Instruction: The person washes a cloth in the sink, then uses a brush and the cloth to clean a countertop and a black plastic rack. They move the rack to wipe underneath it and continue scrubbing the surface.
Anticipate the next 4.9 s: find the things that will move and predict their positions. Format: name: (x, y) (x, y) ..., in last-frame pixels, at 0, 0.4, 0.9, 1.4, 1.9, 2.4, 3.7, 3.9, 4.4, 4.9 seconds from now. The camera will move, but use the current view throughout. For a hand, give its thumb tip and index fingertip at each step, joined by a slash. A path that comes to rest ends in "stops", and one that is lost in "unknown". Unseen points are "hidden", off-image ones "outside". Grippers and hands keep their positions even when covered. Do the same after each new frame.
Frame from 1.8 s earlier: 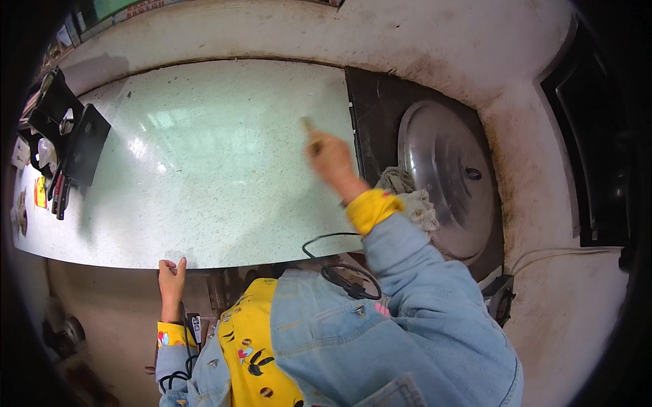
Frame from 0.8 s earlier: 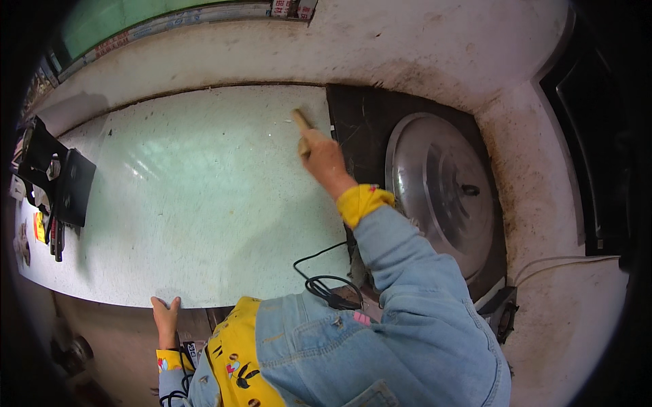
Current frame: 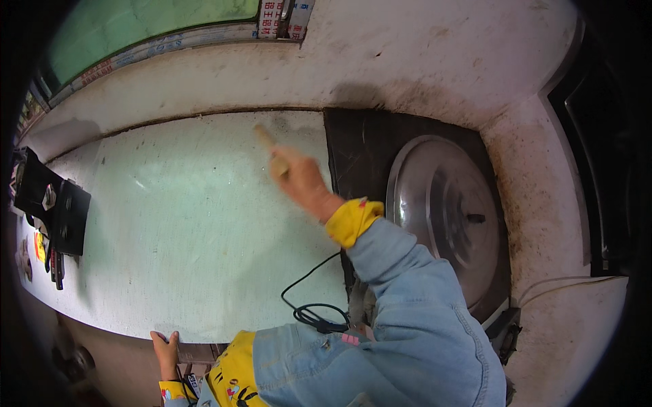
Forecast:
wide wooden-handled brush: (267, 140) (369, 119) (317, 104) (273, 106) (248, 117) (290, 129) (371, 144) (295, 205) (285, 110) (203, 115)
right hand: (281, 164)/(280, 151) (343, 118)/(340, 116) (313, 119)/(312, 111) (265, 120)/(264, 112) (259, 142)/(255, 131) (306, 148)/(301, 134) (352, 160)/(353, 149) (304, 224)/(303, 218) (284, 117)/(288, 114) (203, 127)/(200, 116)

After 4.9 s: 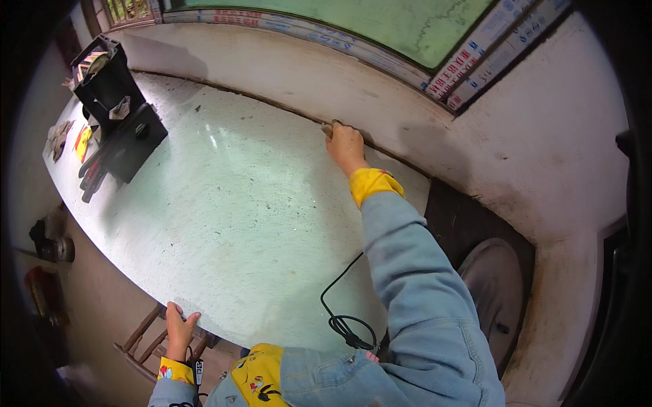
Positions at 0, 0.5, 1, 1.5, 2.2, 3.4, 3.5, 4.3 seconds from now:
wide wooden-handled brush: (330, 127) (282, 119) (233, 121) (247, 124) (242, 170) (164, 211) (147, 224) (208, 237)
small wooden chair: (157, 339) (157, 339) (157, 339) (157, 339) (164, 342) (166, 383) stops
left hand: (196, 316)/(179, 312) (201, 317)/(182, 313) (205, 317)/(184, 314) (208, 313)/(188, 310) (171, 371)/(169, 374) (192, 387)/(196, 389) (188, 385)/(192, 387) (164, 370)/(167, 374)
right hand: (326, 140)/(327, 126) (277, 135)/(276, 127) (228, 142)/(225, 140) (242, 128)/(248, 123) (241, 175)/(246, 164) (170, 220)/(173, 212) (155, 236)/(155, 228) (194, 253)/(189, 252)

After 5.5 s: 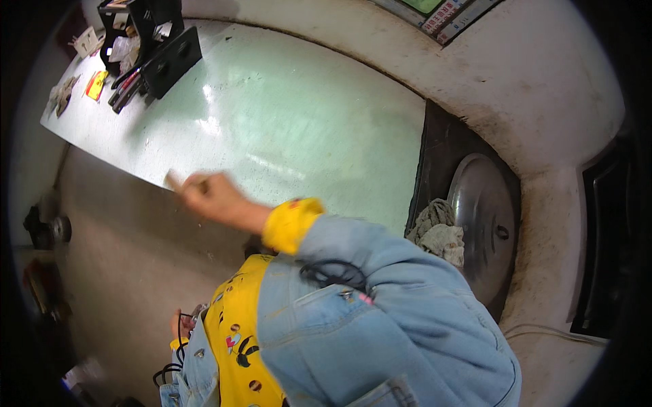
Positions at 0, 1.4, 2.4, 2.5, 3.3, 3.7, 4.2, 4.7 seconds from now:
wide wooden-handled brush: (178, 184) (147, 199) (101, 182) (105, 164) (281, 35) (233, 24) (213, 60) (196, 88)
left hand: (178, 311)/(182, 315) (182, 317)/(187, 322) (151, 293)/(152, 295) (151, 292)/(151, 293) (144, 288)/(145, 291) (135, 281)/(135, 283) (137, 276)/(140, 278) (143, 272)/(144, 274)
right hand: (197, 190)/(197, 192) (157, 215)/(157, 214) (110, 187)/(106, 182) (115, 170)/(111, 162) (274, 35)/(278, 35) (233, 30)/(232, 28) (217, 67)/(212, 63) (178, 114)/(182, 108)

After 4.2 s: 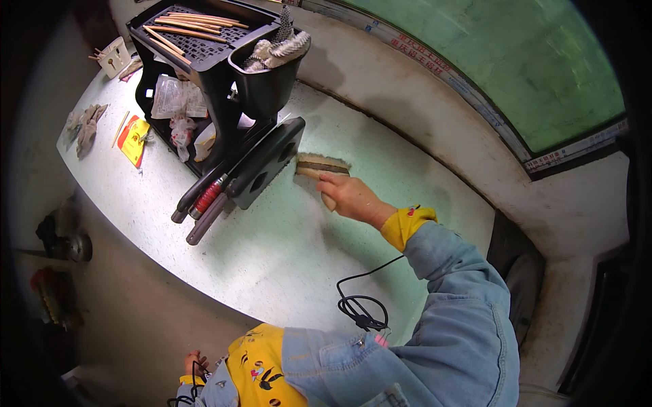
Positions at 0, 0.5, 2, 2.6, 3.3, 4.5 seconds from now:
wide wooden-handled brush: (322, 171) (295, 200) (345, 153) (345, 212) (210, 259) (212, 262)
dark grey cloth: (482, 323) (482, 323) (482, 323) (482, 323) (482, 323) (499, 271)
left hand: (196, 350)/(197, 350) (201, 344)/(201, 346) (201, 370)/(202, 371) (203, 357)/(204, 357) (193, 331)/(195, 332) (184, 287)/(181, 277)
right hand: (330, 187)/(324, 180) (275, 234)/(278, 227) (324, 174)/(325, 168) (330, 234)/(323, 230) (238, 298)/(229, 289) (511, 282)/(514, 276)

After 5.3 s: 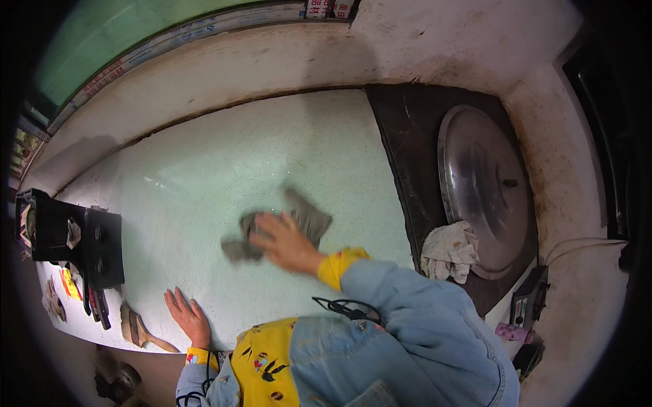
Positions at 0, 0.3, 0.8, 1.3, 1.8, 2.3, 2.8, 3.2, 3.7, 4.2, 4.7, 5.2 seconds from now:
wide wooden-handled brush: (139, 329) (139, 329) (139, 329) (139, 329) (139, 329) (139, 329) (139, 329) (139, 329) (138, 328) (118, 316) stops
dark grey cloth: (280, 226) (349, 158) (293, 220) (280, 101) (215, 196) (133, 164) (158, 284) (154, 200) (182, 346) (173, 359) (320, 281) (243, 380)
left hand: (190, 302)/(175, 289) (192, 305)/(176, 290) (191, 306)/(176, 291) (195, 309)/(179, 293) (199, 307)/(181, 291) (202, 303)/(183, 289) (211, 333)/(203, 323) (203, 380)/(192, 377) (155, 334)/(146, 339) (129, 328)/(122, 327) (146, 363)/(136, 361) (142, 359)/(133, 357)
right hand: (274, 248)/(260, 231) (355, 177)/(360, 156) (317, 244)/(298, 229) (279, 114)/(298, 100) (276, 208)/(261, 198) (145, 167)/(144, 148) (188, 283)/(171, 281) (168, 196)/(166, 177) (242, 289)/(225, 287) (208, 344)/(191, 342) (344, 233)/(357, 217) (261, 336)/(246, 326)

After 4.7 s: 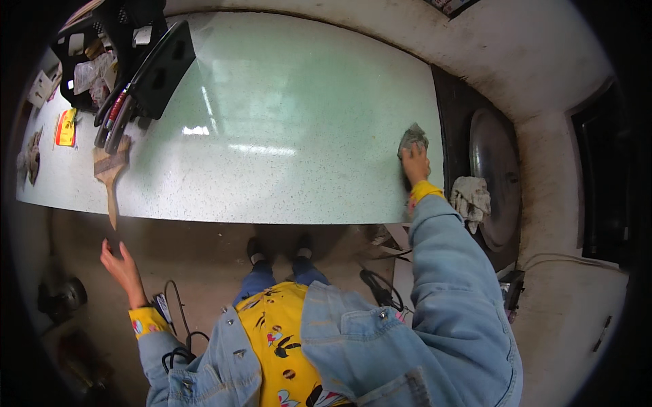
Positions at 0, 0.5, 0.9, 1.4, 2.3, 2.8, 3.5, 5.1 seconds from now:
dark grey cloth: (413, 141) (301, 202) (406, 167) (414, 175) (343, 168) (340, 167) (316, 154) (321, 193)
left hand: (118, 243)/(105, 238) (123, 223)/(111, 217) (149, 230)/(140, 224) (183, 218)/(175, 210) (111, 131)/(99, 119) (145, 122)/(122, 97) (120, 125)/(112, 98) (128, 106)/(128, 112)
right hand: (398, 150)/(409, 142) (317, 205)/(310, 184) (395, 187)/(398, 176) (428, 187)/(429, 172) (353, 168)/(359, 157) (341, 184)/(353, 166) (314, 177)/(331, 157) (320, 191)/(323, 176)

